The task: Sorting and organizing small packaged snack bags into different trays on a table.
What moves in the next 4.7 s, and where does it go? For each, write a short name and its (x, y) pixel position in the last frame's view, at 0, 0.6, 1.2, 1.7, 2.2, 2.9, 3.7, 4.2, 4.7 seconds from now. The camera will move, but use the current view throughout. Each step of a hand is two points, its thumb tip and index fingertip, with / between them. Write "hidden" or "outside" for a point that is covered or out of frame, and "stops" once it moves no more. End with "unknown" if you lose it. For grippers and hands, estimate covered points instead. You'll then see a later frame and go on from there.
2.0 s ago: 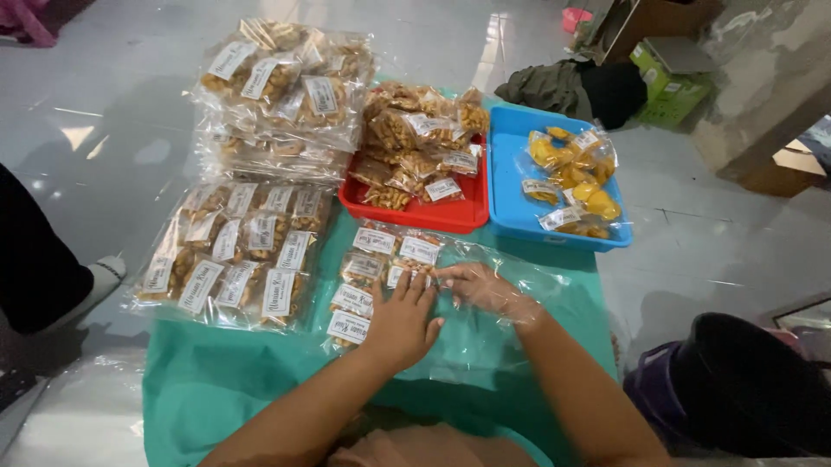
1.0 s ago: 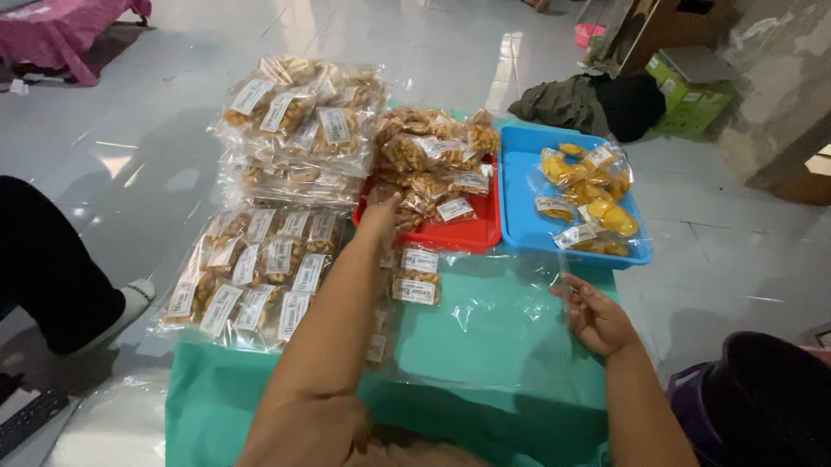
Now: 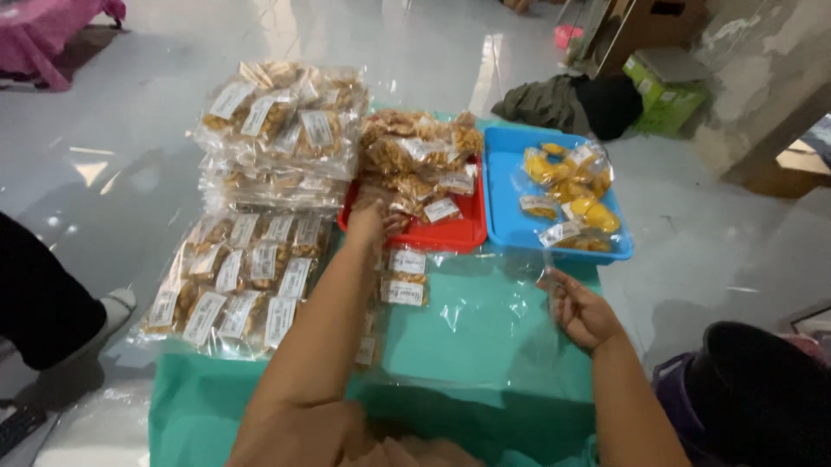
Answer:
small labeled snack packet: (373, 198) (437, 291) (471, 342) (465, 352) (465, 352) (606, 294) (480, 310) (462, 294) (452, 318)
large clear plastic bag: (451, 314) (426, 324) (426, 324) (426, 324) (426, 324) (426, 324) (436, 322) stops
left hand: (382, 202)/(389, 208) (395, 298)/(420, 285) (449, 361)/(449, 313) (459, 355)/(457, 334) (466, 365)/(462, 342) (379, 305)/(363, 269) (384, 321)/(374, 293) stops
right hand: (566, 280)/(547, 267) (544, 316)/(589, 247) (497, 353)/(498, 322) (477, 375)/(476, 325) (477, 371)/(479, 335) (617, 298)/(635, 288) (505, 308)/(502, 299) (476, 302)/(465, 279) (466, 307)/(461, 291)

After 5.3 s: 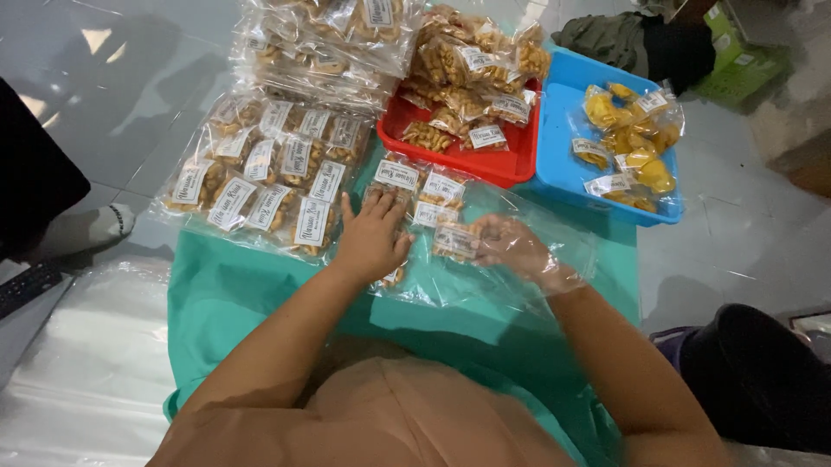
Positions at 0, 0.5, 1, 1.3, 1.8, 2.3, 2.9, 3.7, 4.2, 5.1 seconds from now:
small labeled snack packet: (457, 241) (460, 234) (436, 242) (429, 247) (425, 243) stops
left hand: (413, 237)/(405, 207) (437, 238)/(437, 221) (500, 313)/(505, 270) (494, 320)/(507, 281) (440, 291)/(445, 265) (440, 293)/(448, 271) (450, 293)/(458, 272) (461, 324)/(472, 272) (444, 152)/(432, 138) (407, 130)/(423, 124)
right hand: (472, 242)/(471, 231) (475, 233)/(478, 216) (466, 230)/(462, 218) (463, 246)/(454, 235) (468, 268)/(453, 258) (481, 239)/(462, 217) (625, 246)/(628, 221) (563, 257)/(576, 239) (580, 260)/(599, 248) (582, 257)/(598, 245)

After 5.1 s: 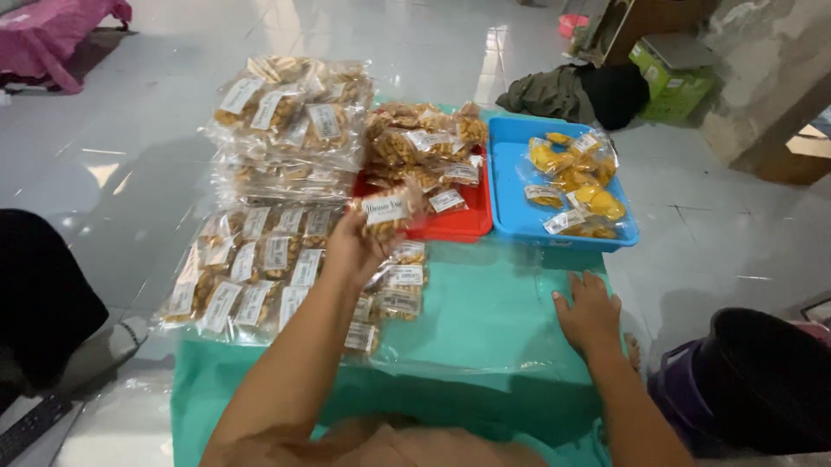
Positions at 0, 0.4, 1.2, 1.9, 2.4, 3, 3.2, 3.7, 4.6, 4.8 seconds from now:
small labeled snack packet: (388, 209) (410, 279) (443, 335) (462, 363) (594, 310) (555, 307) (527, 320) (452, 307) (415, 330) (414, 330)
large clear plastic bag: (441, 305) (441, 305) (441, 305) (441, 305) (441, 305) (441, 305) (431, 303) (421, 302) stops
left hand: (365, 212)/(379, 203) (389, 272)/(406, 258) (413, 302)/(432, 280) (453, 362)/(447, 290) (482, 365)/(476, 338) (479, 355)/(474, 325) (480, 353)/(478, 325) (484, 358)/(486, 320) (441, 391)/(449, 338) (442, 370)/(449, 338)
right hand: (556, 292)/(570, 277) (513, 295)/(508, 277) (457, 343)/(462, 313) (466, 373)/(451, 319) (605, 313)/(615, 288) (568, 308)/(571, 286) (553, 310)/(540, 298) (473, 296)/(466, 299) (472, 318)/(449, 323) (474, 324)/(448, 325)

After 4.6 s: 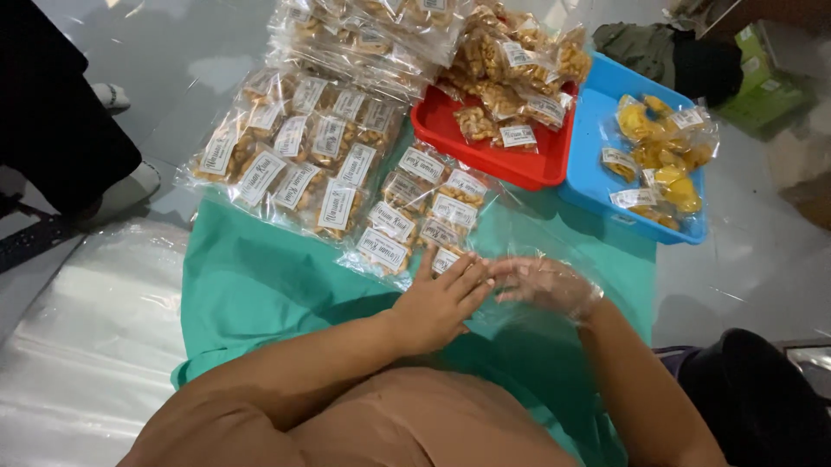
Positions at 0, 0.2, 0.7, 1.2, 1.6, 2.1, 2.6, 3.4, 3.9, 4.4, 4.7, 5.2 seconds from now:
small labeled snack packet: (451, 263) (452, 264) (453, 265) (444, 263) (427, 264) stops
left hand: (463, 330)/(493, 283) (472, 311)/(492, 283) (471, 309)/(499, 287) (475, 303)/(498, 287) (474, 307)/(497, 290) (459, 300)/(477, 274) (453, 305)/(477, 277) (462, 308)/(480, 277) (458, 322)/(477, 250) (459, 313)/(472, 248) (462, 298)/(466, 241) (458, 298)/(485, 273)
right hand: (516, 269)/(487, 266) (521, 276)/(487, 269) (515, 273)/(485, 265) (509, 272)/(484, 250) (517, 290)/(486, 266) (492, 275)/(464, 262) (483, 260)/(471, 242) (476, 256)/(459, 231) (482, 255)/(463, 222) (469, 194)/(454, 180) (506, 240)/(497, 207) (617, 244)/(624, 217)

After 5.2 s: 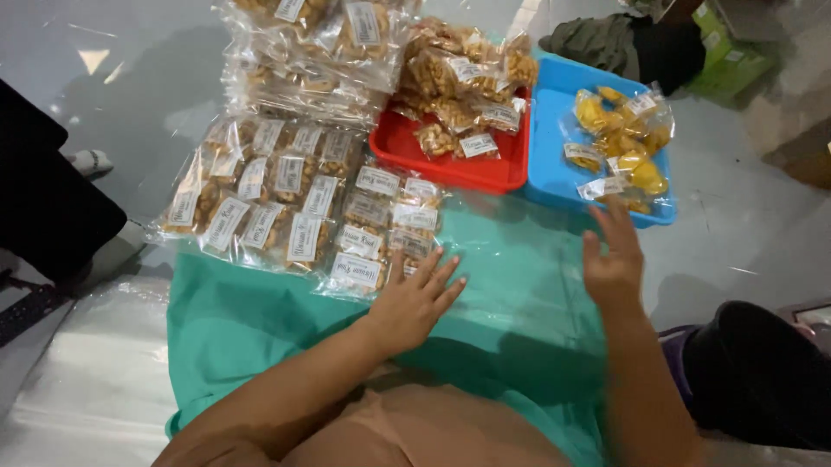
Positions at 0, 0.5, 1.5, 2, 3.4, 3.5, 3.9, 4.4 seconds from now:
small labeled snack packet: (435, 140) (435, 140) (435, 140) (435, 140) (499, 292) (520, 296) (634, 289) (583, 251)
left hand: (440, 310)/(462, 282) (433, 316)/(452, 291) (447, 269)/(442, 235) (449, 272)/(444, 237) (493, 298)/(487, 279) (509, 308)/(505, 275) (516, 311)/(515, 278) (522, 307)/(522, 266)
right hand: (587, 235)/(588, 208) (456, 252)/(456, 222) (469, 281)/(479, 248) (538, 244)/(552, 220) (513, 313)/(512, 276) (537, 313)/(543, 276) (653, 301)/(664, 292) (599, 255)/(605, 245)

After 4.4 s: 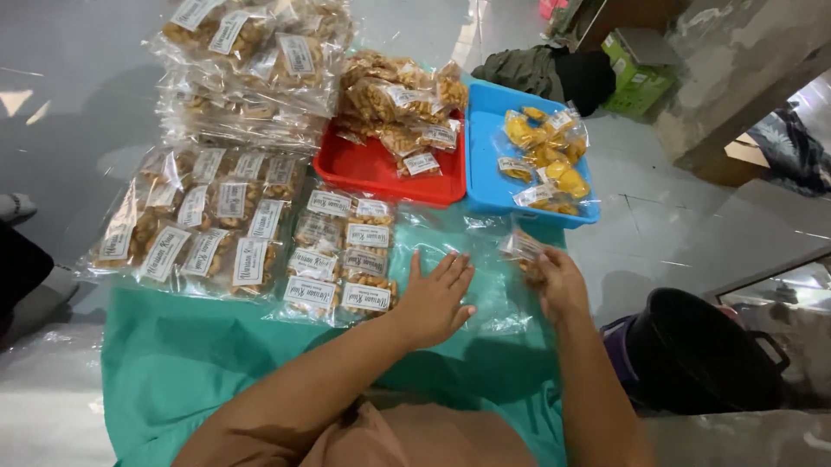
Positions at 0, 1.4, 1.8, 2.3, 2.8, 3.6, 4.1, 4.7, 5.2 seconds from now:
small labeled snack packet: (526, 252) (416, 224) stops
small labeled snack packet: (419, 165) (419, 165) (419, 165) (426, 167) (423, 164) (433, 264) (430, 279) (431, 285) (431, 286)
left hand: (473, 308)/(471, 269) (423, 301)/(412, 267) (424, 304)/(410, 270) (424, 308)/(408, 271) (420, 277)/(404, 239) (415, 279)/(406, 237) (418, 287)/(418, 246) (417, 289)/(424, 271) (421, 289)/(419, 256)
right hand: (540, 254)/(545, 245) (453, 262)/(436, 239) (546, 230)/(527, 224) (429, 185)/(425, 183) (441, 206)/(435, 182) (456, 279)/(466, 237) (456, 284)/(469, 242) (449, 289)/(463, 248) (447, 294)/(457, 256)

